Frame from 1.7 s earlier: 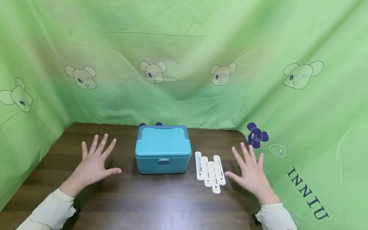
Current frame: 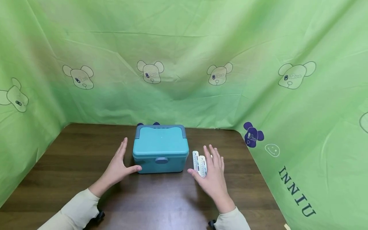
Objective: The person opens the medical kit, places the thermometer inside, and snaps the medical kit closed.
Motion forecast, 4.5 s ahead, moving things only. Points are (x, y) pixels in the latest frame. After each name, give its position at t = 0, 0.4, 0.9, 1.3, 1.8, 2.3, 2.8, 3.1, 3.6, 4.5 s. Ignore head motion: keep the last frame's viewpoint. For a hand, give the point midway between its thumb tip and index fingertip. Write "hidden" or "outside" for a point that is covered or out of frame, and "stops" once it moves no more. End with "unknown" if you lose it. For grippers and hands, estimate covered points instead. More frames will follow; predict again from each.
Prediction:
right hand: (206, 158) (199, 158) (191, 159) (183, 160) (174, 163) (170, 161) (170, 162) (169, 162) (170, 165) (177, 170)

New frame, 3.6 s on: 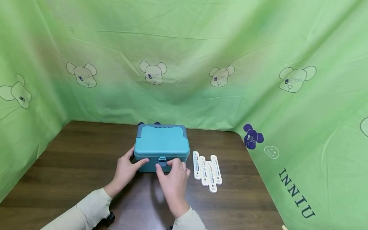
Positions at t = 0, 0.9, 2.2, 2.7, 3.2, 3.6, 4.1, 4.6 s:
left hand: (152, 150) (151, 151) (149, 150) (149, 131) (150, 115) (151, 120) (151, 123) (151, 125)
right hand: (172, 165) (178, 170) (199, 153) (202, 134) (201, 118) (197, 122) (195, 126) (196, 127)

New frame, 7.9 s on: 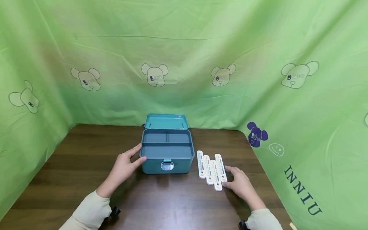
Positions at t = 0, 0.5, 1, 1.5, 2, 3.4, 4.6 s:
thermometer in white case: (221, 168) (221, 168) (222, 167) (227, 158) (219, 145) (181, 150) (166, 154)
right hand: (234, 175) (231, 178) (236, 179) (244, 167) (239, 150) (202, 147) (188, 154)

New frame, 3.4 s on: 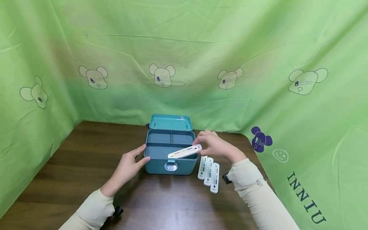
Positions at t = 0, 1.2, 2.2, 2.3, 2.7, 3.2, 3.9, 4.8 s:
thermometer in white case: (185, 151) (169, 155) (163, 156) stops
right hand: (206, 149) (192, 155) (186, 156) (186, 156) (188, 155) (203, 156) (224, 176) (227, 191)

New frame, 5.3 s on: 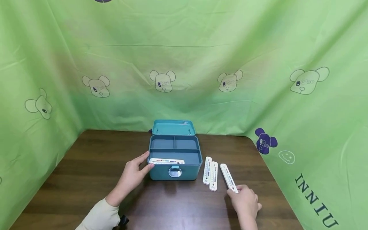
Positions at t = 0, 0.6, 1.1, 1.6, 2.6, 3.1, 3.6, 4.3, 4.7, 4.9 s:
thermometer in white case: (229, 178) (226, 159) (215, 153) (206, 151) (192, 150) (186, 151) (180, 152) (173, 154) stops
right hand: (243, 189) (245, 169) (237, 157) (228, 150) (212, 146) (207, 146) (201, 149) (195, 153) (194, 156) (193, 157)

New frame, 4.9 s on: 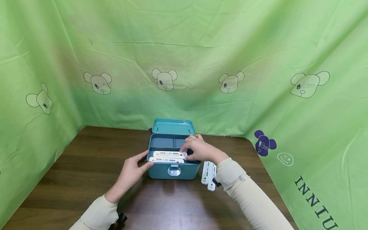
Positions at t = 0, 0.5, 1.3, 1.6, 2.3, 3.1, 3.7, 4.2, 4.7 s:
thermometer in white case: (212, 176) (212, 176) (212, 176) (212, 176) (212, 176) (212, 176) (212, 176) (214, 175) (224, 169)
right hand: (192, 156) (190, 157) (196, 153) (203, 154) (215, 164) (221, 179) (220, 185) (225, 188) (239, 180)

